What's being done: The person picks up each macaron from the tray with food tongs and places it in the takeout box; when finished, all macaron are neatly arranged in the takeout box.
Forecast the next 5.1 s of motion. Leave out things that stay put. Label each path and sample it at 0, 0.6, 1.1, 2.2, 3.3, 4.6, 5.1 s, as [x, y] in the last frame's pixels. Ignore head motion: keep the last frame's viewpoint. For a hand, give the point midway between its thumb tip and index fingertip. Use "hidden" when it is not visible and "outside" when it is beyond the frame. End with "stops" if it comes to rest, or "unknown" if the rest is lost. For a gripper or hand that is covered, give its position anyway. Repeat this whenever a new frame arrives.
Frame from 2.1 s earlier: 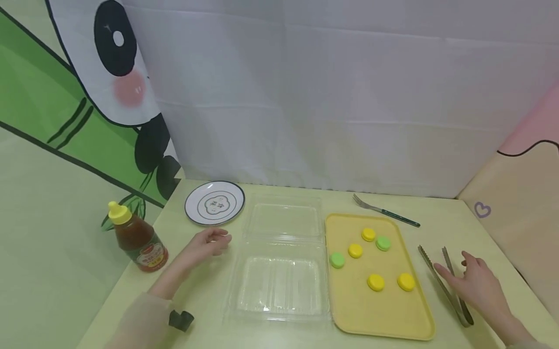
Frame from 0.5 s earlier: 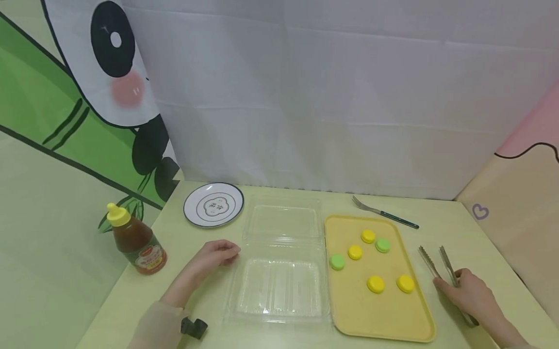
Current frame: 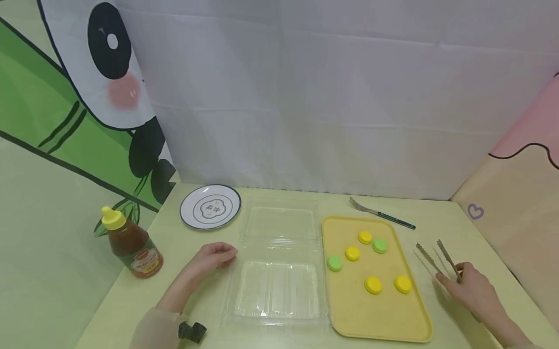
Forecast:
metal food tongs: [449, 275] [452, 261] [446, 249] [417, 254] [411, 261] [411, 260] [415, 255]
right hand: [439, 269] [440, 254] [433, 245] [404, 256] [396, 264] [396, 262] [400, 258]

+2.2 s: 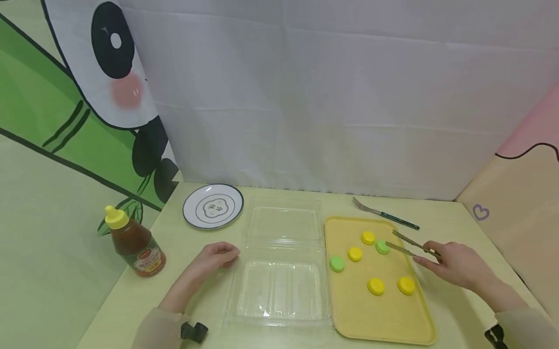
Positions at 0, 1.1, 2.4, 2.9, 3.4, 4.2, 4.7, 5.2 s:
metal food tongs: [423, 252] [416, 259] [416, 259] [420, 253] [413, 246] [383, 240] [355, 244] [329, 252]
green macaron: [383, 247] [383, 247] [383, 248] [386, 240] [378, 235] [346, 230] [319, 238] [294, 250]
right hand: [409, 255] [401, 263] [401, 261] [405, 257] [405, 256] [371, 248] [347, 252] [326, 260]

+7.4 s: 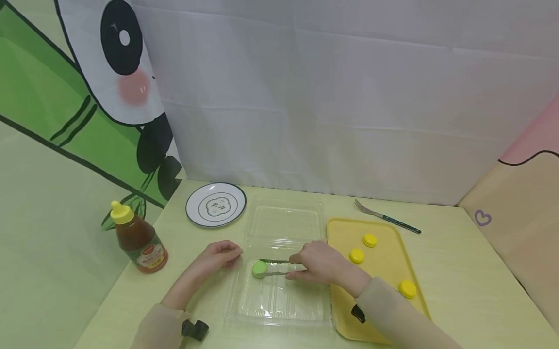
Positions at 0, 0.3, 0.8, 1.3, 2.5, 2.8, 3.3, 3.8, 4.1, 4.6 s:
metal food tongs: [292, 268] [292, 267] [291, 264] [298, 253] [362, 234] [380, 238] [403, 251] [417, 268] [426, 276] [439, 292]
right hand: [287, 273] [286, 273] [282, 269] [288, 255] [352, 239] [372, 245] [393, 257] [407, 274] [416, 282] [429, 297]

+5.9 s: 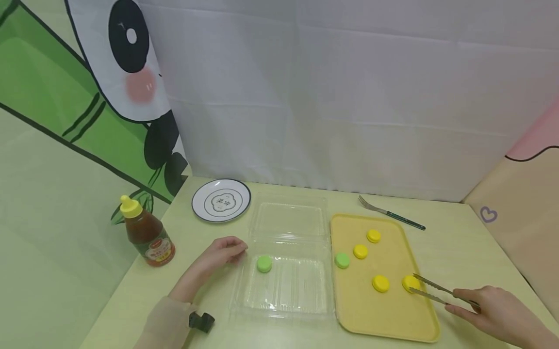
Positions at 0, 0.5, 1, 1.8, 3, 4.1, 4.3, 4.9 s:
metal food tongs: [450, 299] [450, 299] [449, 298] [441, 285] [400, 257] [350, 262] [342, 265] [321, 273]
yellow macaron: [411, 284] [411, 283] [411, 283] [402, 272] [364, 249] [315, 260] [307, 264] [286, 275]
right hand: [445, 308] [446, 308] [446, 308] [437, 295] [391, 263] [340, 267] [334, 270] [315, 278]

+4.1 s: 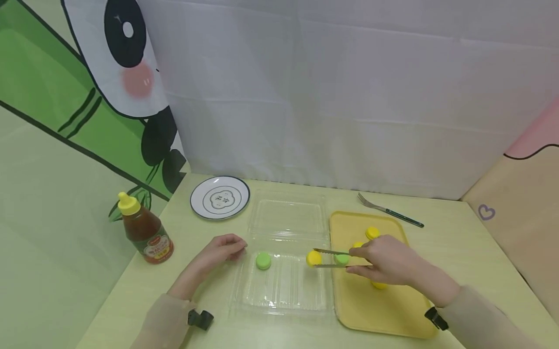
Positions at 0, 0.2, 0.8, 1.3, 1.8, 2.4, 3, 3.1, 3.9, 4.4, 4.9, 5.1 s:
metal food tongs: [349, 260] [342, 263] [320, 271] [308, 276] [298, 282] [294, 284] [294, 284] [294, 284] [296, 281] [308, 269] [333, 248] [341, 243]
yellow macaron: [314, 258] [307, 262] [285, 273] [273, 281] [264, 288] [260, 291] stops
right hand: [340, 264] [334, 267] [314, 276] [300, 279] [293, 285] [288, 288] [288, 289] [288, 289] [289, 285] [301, 273] [324, 253] [332, 248]

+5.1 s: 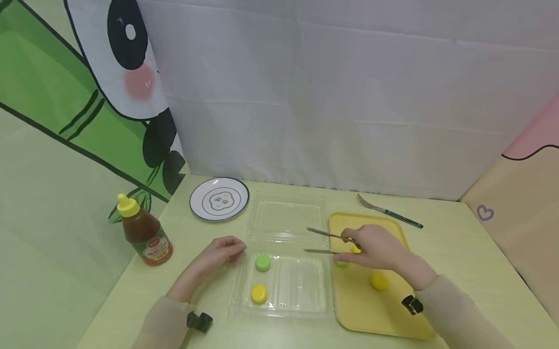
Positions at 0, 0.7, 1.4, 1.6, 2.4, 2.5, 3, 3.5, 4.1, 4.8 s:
metal food tongs: [340, 245] [366, 237] [387, 237] [391, 238] [399, 244] [400, 244] [401, 245] [401, 245] [401, 245] [398, 241]
right hand: [330, 250] [357, 243] [377, 242] [379, 243] [388, 248] stops

